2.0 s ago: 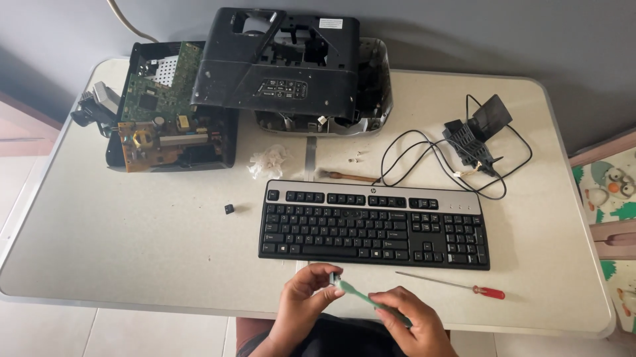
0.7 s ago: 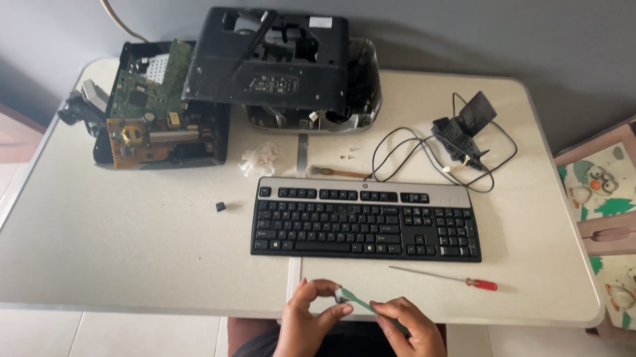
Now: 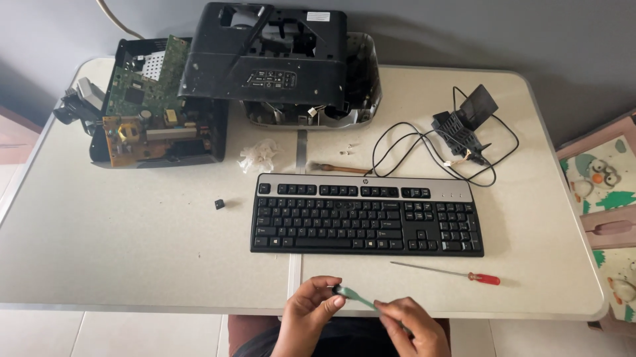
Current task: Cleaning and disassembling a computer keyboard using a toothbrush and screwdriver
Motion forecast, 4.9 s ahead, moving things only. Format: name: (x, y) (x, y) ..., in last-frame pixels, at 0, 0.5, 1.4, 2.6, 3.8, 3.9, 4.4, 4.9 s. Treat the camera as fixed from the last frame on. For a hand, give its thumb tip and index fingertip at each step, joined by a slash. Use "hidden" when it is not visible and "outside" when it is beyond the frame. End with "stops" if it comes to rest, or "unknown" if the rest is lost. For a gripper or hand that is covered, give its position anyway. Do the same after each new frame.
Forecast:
green toothbrush: (374, 306) (378, 309) (379, 303) (388, 286) (371, 282) stops
black keycap: (337, 290) (339, 293) (339, 289) (339, 280) (340, 203) (339, 203) (339, 203) hidden
left hand: (343, 300)/(340, 283) (335, 290)/(351, 286) (345, 303)/(337, 275) (343, 288)/(334, 264) (335, 275)/(329, 247) stops
right hand: (382, 318)/(372, 307) (383, 319)/(374, 308) (389, 318)/(379, 304) (356, 289)/(352, 275) (338, 209)/(338, 200) (337, 207)/(338, 200) (337, 209)/(339, 201) (348, 215)/(337, 197)

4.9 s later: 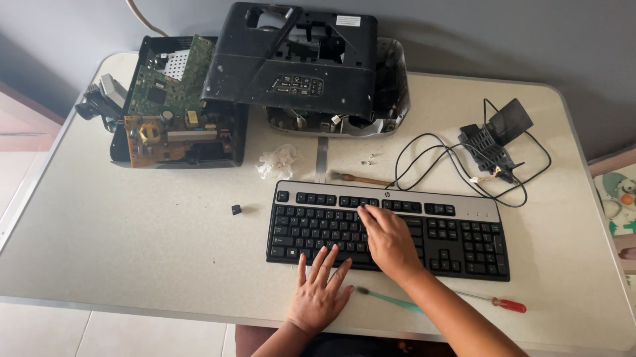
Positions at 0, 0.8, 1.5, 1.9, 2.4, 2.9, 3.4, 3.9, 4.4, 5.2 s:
green toothbrush: (396, 301) (396, 301) (396, 301) (396, 301) (396, 301) (396, 301) (404, 301) (411, 303) (408, 328) (395, 330)
black keycap: (237, 209) (237, 209) (237, 209) (237, 209) (237, 209) (237, 209) (263, 220) (337, 282) (356, 301) (355, 292)
left hand: (352, 286)/(350, 261) (352, 287)/(349, 260) (353, 289)/(350, 260) (352, 289)/(349, 261) (351, 287)/(349, 261) (245, 216)/(233, 195) (265, 228)/(260, 214) (335, 292)/(334, 275) (360, 310)/(358, 297) (356, 301)/(355, 279)
right hand: (370, 227)/(359, 208) (375, 236)/(356, 211) (368, 234)/(356, 212) (378, 237)/(357, 212) (363, 230)/(361, 213) (387, 297)/(383, 280) (417, 310)/(411, 298) (413, 307)/(412, 299) (405, 331)/(398, 323) (394, 335)/(389, 324)

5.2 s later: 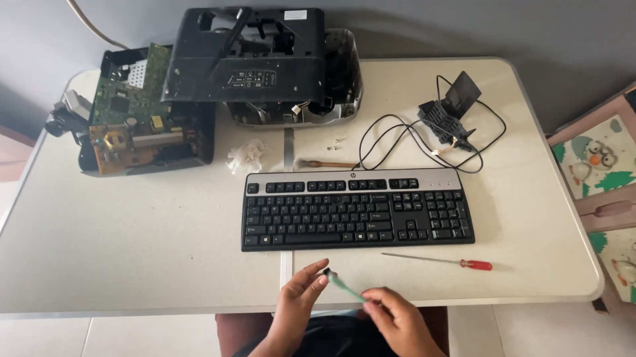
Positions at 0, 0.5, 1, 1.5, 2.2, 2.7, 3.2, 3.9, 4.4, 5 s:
green toothbrush: (363, 299) (362, 296) (357, 288) (360, 288) (374, 274) (376, 271) (375, 282) (378, 276) (378, 279) (379, 285)
black keycap: (327, 272) (327, 272) (321, 268) (324, 271) (333, 263) stops
left hand: (327, 279)/(327, 261) (324, 273)/(334, 265) (313, 262)/(334, 266) (319, 260)/(341, 275) (337, 273)/(333, 253) (341, 272)/(334, 254) (341, 270)/(326, 250) (342, 273)/(319, 239) (340, 272)/(322, 244) (338, 269)/(335, 260)
right hand: (367, 308)/(362, 298) (367, 301)/(359, 294) (361, 295)/(354, 286) (366, 297)/(357, 288) (381, 283)/(375, 275) (384, 282)/(377, 274) (379, 288)/(370, 280) (383, 285)/(376, 277) (380, 285)/(375, 276) (346, 279)/(343, 258)

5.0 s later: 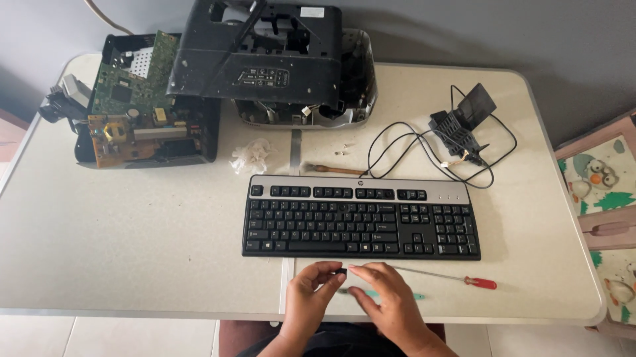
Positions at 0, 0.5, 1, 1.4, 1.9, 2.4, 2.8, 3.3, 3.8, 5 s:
red-handled screwdriver: (443, 276) (443, 276) (443, 276) (443, 276) (443, 276) (443, 276) (443, 276) (443, 276) (442, 275) (405, 205)
black keycap: (341, 272) (353, 235) (346, 203) (346, 204) hidden hidden hidden hidden hidden hidden
left hand: (342, 277)/(339, 267) (334, 257)/(334, 239) (342, 250)/(339, 226) (342, 250)/(339, 227) (341, 250)/(338, 226) (341, 250)/(338, 226) (341, 252)/(339, 228) (342, 252)/(338, 228) (336, 244)/(338, 227) (352, 218)/(353, 202)
right hand: (351, 288)/(350, 267) (356, 242)/(356, 229) (346, 208)/(347, 199) (345, 209)/(347, 202) (350, 209)/(345, 196) (358, 222)/(344, 204) (362, 222)/(343, 206) (346, 219)/(351, 196) (431, 277)/(431, 267) (385, 209)/(386, 219)

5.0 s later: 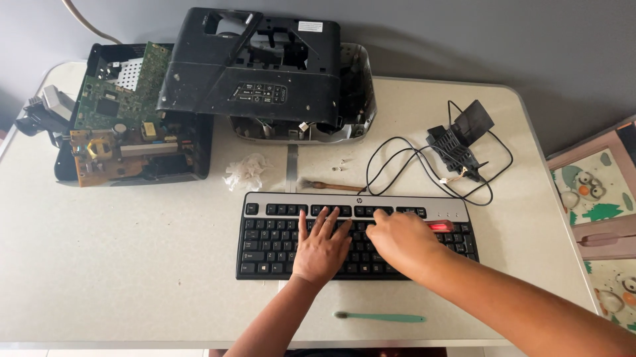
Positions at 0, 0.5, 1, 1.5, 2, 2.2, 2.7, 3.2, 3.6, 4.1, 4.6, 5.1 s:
red-handled screwdriver: (405, 227) (418, 245) (415, 251) (414, 230) (416, 206) (420, 218) (411, 219) (417, 239) (424, 244) (412, 247) (424, 235) (374, 218)
left hand: (350, 239)/(351, 222) (350, 238)/(352, 221) (351, 238)/(352, 221) (350, 237)/(352, 221) (350, 238)/(350, 219) (350, 233)/(351, 218) (349, 233)/(349, 218) (350, 232)/(351, 218) (351, 232)/(352, 219) (350, 233)/(350, 218) (339, 246)/(342, 234) (350, 229)/(346, 220)
right hand: (385, 231)/(385, 241) (403, 244)/(393, 241) (401, 249)/(392, 244) (395, 232)/(390, 240) (393, 213)/(389, 220) (398, 220)/(392, 222) (388, 223)/(383, 231) (397, 237)/(391, 235) (394, 238)/(387, 238) (388, 241)/(381, 236) (406, 234)/(393, 229) (362, 230)/(365, 230)

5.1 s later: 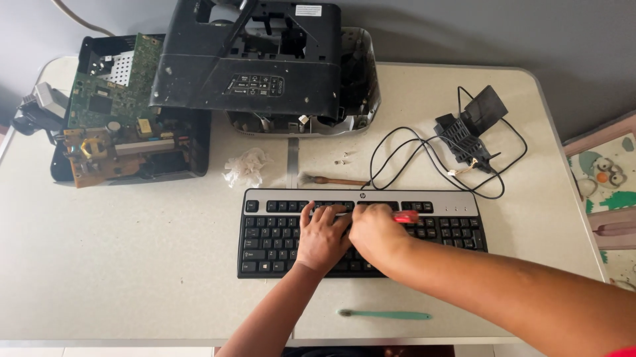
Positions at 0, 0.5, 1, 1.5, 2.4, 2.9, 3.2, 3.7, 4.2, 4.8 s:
red-handled screwdriver: (378, 216) (413, 196) (420, 205) (385, 225) (410, 245) (406, 252) (418, 252) (424, 246) (433, 236) (406, 206)
right hand: (366, 228)/(368, 228) (390, 208)/(393, 214) (391, 210)/(393, 216) (367, 234)/(369, 236) (385, 234)/(381, 240) (383, 243)/(380, 243) (387, 240)/(385, 236) (399, 241)/(386, 231) (403, 228)/(387, 217) (379, 215)/(382, 221)

